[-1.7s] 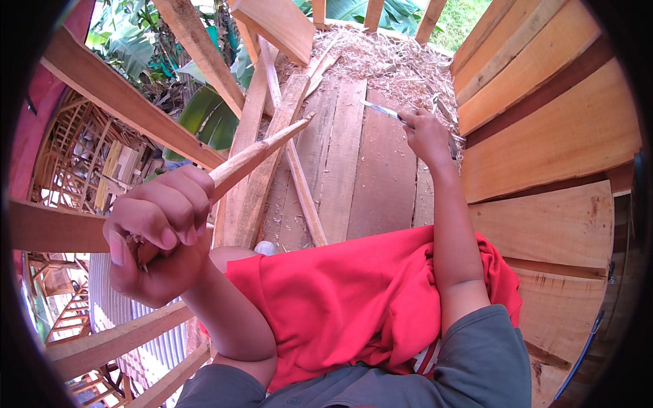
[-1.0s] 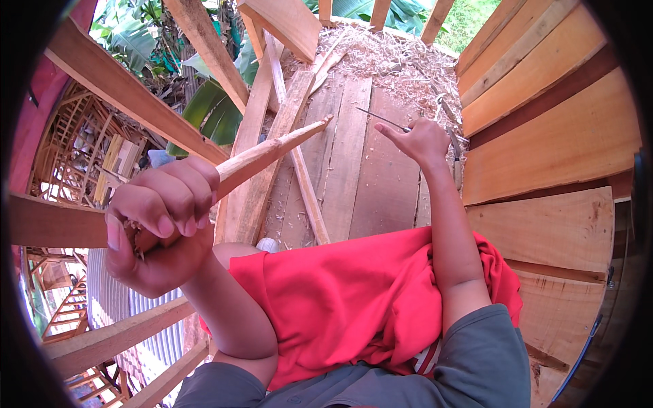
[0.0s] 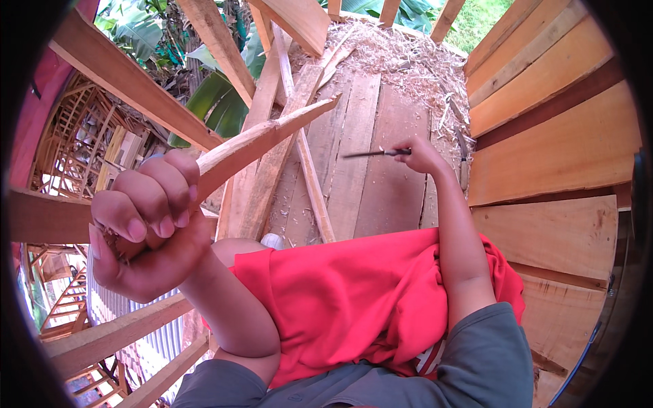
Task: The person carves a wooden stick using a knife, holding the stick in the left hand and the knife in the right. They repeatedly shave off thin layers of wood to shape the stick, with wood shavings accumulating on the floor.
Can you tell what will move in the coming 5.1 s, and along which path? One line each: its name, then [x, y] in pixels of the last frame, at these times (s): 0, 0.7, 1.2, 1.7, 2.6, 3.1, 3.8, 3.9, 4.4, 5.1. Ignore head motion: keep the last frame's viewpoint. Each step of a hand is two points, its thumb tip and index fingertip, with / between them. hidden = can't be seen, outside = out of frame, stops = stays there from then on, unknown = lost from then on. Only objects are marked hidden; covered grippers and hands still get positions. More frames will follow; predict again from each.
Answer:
tapered wooden stick: [255, 141] [259, 143] [257, 145] [289, 146] [264, 148] [276, 147] [331, 194] [345, 186] [330, 203] [305, 194]
carving knife: [384, 153] [363, 182] [349, 190] [372, 192] [405, 194] [401, 137] [329, 131] [336, 130] [329, 146] [315, 139]
left hand: [96, 242]/[135, 246] [102, 231]/[136, 239] [100, 230]/[138, 238] [108, 226]/[158, 222] [102, 225]/[149, 216] [106, 214]/[158, 212] [180, 301]/[260, 279] [186, 296]/[262, 278] [190, 309]/[258, 285] [175, 296]/[245, 283]
right hand: [397, 160]/[393, 152] [381, 179]/[375, 177] [371, 189]/[370, 190] [345, 200]/[340, 202] [428, 193]/[430, 186] [415, 152]/[418, 156] [364, 138]/[361, 157] [357, 140]/[353, 159] [361, 136]/[361, 156] [357, 139]/[358, 155]

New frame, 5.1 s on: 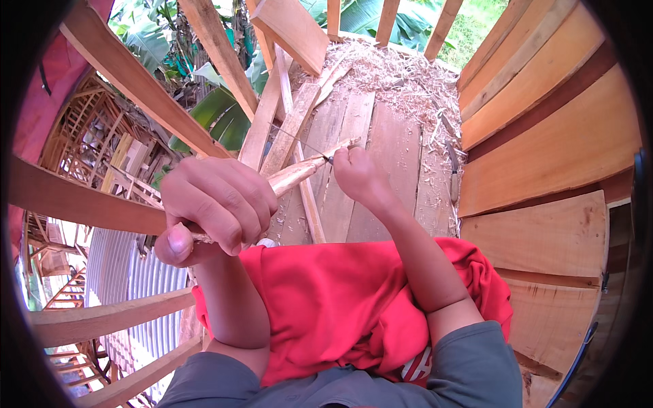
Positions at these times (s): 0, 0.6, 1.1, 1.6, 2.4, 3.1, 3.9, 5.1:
tapered wooden stick: [288, 177] [285, 172] [295, 173] [291, 183] [283, 173] [272, 178] [258, 195] [342, 70]
carving knife: [314, 150] [321, 147] [342, 138] [334, 139] [338, 129] [321, 144] [325, 141] [346, 103]
left hand: [178, 241]/[236, 251] [190, 242]/[240, 252] [208, 238]/[258, 248] [210, 210]/[248, 231] [212, 210]/[257, 228] [208, 244]/[247, 246] [165, 241]/[206, 254] outside
right hand: [352, 151]/[354, 166] [353, 149]/[353, 167] [361, 146]/[364, 166] [355, 152]/[362, 166] [358, 150]/[361, 161] [343, 153]/[357, 167] [330, 175]/[339, 160] [363, 132]/[354, 145]

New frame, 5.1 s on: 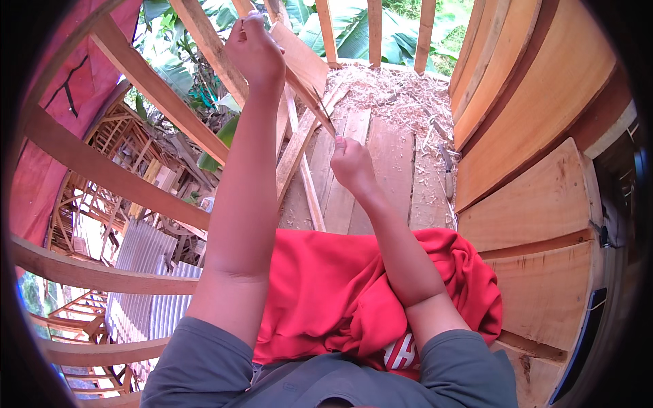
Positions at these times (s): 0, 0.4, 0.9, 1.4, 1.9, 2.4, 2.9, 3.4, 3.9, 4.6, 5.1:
tapered wooden stick: [301, 89] [318, 88] [324, 92] [329, 93] [331, 90] [317, 90] [316, 91] [323, 90] [319, 90] [319, 94] [331, 95]
carving knife: [328, 116] [348, 116] [350, 121] [359, 148] [360, 139] [368, 116] [357, 120] [352, 136] [353, 136] [353, 128] [358, 143]
left hand: [255, 15]/[268, 32] [279, 4]/[294, 14] outside/[306, 5] outside/[311, 1] outside/[302, 6] [276, 0]/[284, 12] outside/[285, 10] outside/[290, 10] [267, 3]/[278, 15] outside/[273, 14] [274, 0]/[285, 15]
right hand: [342, 137]/[340, 150] [355, 137]/[353, 149] [362, 137]/[359, 150] [366, 151]/[363, 162] [364, 150]/[361, 157] [355, 141]/[351, 152] [358, 141]/[353, 151] [360, 149]/[357, 159] [355, 147]/[353, 159] [348, 142]/[345, 155] [357, 154]/[355, 162]

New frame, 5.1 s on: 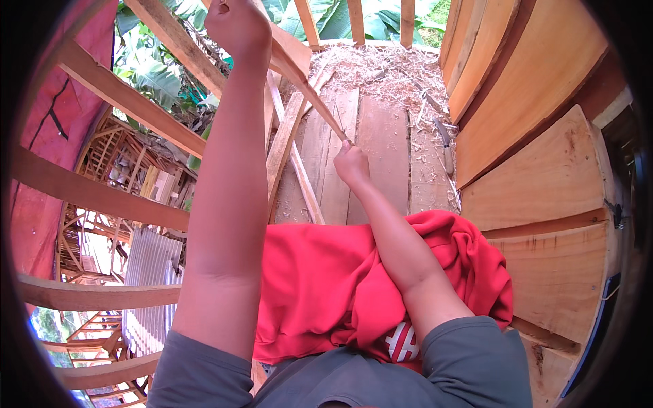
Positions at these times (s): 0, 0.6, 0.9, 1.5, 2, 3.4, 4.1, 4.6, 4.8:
tapered wooden stick: [301, 84] [296, 83] [302, 79] [295, 84] [278, 91] [299, 84] [311, 71] [296, 80] [291, 81]
carving knife: [342, 128] [339, 137] [341, 133] [343, 141] [342, 138] [344, 133] [351, 127] [340, 135] [351, 139]
left hand: outside/[240, 9] outside/[249, 2] outside outside/[240, 9] [200, 17]/[215, 32] outside/[244, 11] outside/[251, 3] outside/[256, 2] outside/[236, 16]
right hand: [342, 139]/[342, 148] [342, 137]/[345, 146] [340, 136]/[343, 145] [343, 146]/[345, 156] [346, 144]/[355, 150] [348, 143]/[349, 154] [349, 136]/[348, 148] [345, 144]/[349, 153] [346, 145]/[354, 152]

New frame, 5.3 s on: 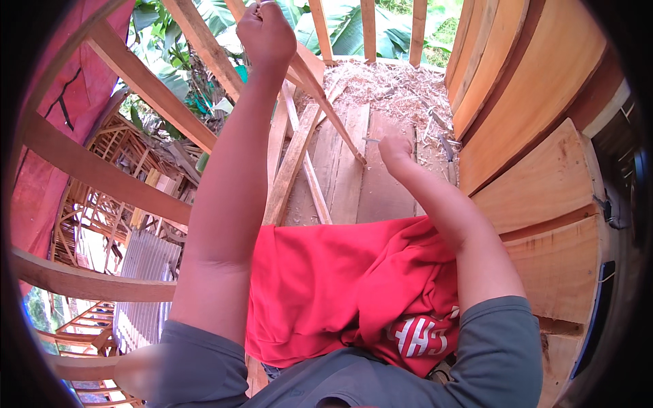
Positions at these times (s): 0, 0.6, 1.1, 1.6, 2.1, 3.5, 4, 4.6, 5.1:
carving knife: [375, 141] [358, 159] [356, 158] [354, 156] hidden [358, 158] [365, 148] [356, 147] [355, 139]
left hand: [263, 7]/[273, 24] [261, 11]/[271, 28] [260, 13]/[269, 30] [263, 6]/[274, 18] [272, 5]/[285, 13] [266, 6]/[277, 21] [253, 16]/[263, 21] [269, 2]/[284, 13] [265, 2]/[273, 16]
right hand: [380, 146]/[388, 146] [358, 167]/[362, 172] [385, 130]/[394, 131] [355, 163]/[357, 169] [398, 134]/[404, 136] [361, 162]/[362, 167] [371, 161]/[371, 165] [356, 152]/[356, 170] [364, 149]/[360, 155]

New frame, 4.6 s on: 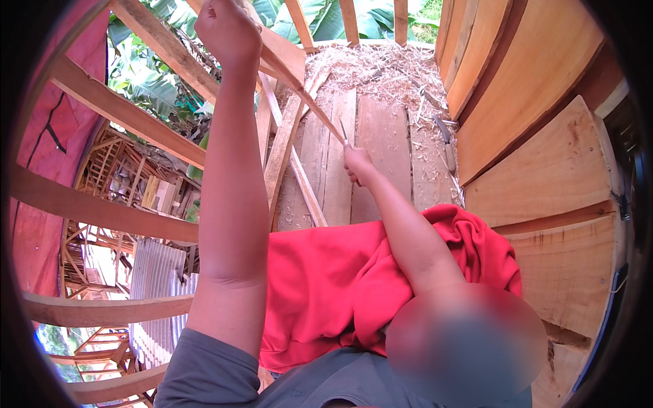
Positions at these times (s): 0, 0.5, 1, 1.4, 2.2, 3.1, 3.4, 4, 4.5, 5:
tapered wooden stick: [296, 87] [296, 93] [308, 84] [298, 82] [292, 88] [293, 90] [280, 89] [270, 94] [268, 95] [286, 89]
carving knife: [345, 136] [343, 128] [352, 138] [327, 111] [338, 129] [353, 129] [346, 134] [348, 137] [343, 135] [348, 131]
left hand: outside/[238, 5] outside/[229, 11] outside outside/[231, 3] outside/[225, 4] outside/[236, 4] [202, 0]/[216, 12] [188, 21]/[203, 35] [182, 12]/[201, 26] outside/[208, 18]
right hand: [346, 141]/[348, 160] [353, 138]/[351, 144] [351, 149]/[357, 153] [332, 140]/[340, 142] [336, 142]/[344, 141] [352, 144]/[360, 142] [343, 143]/[352, 143] [360, 146]/[365, 146] [346, 152]/[346, 157] [347, 146]/[346, 154]

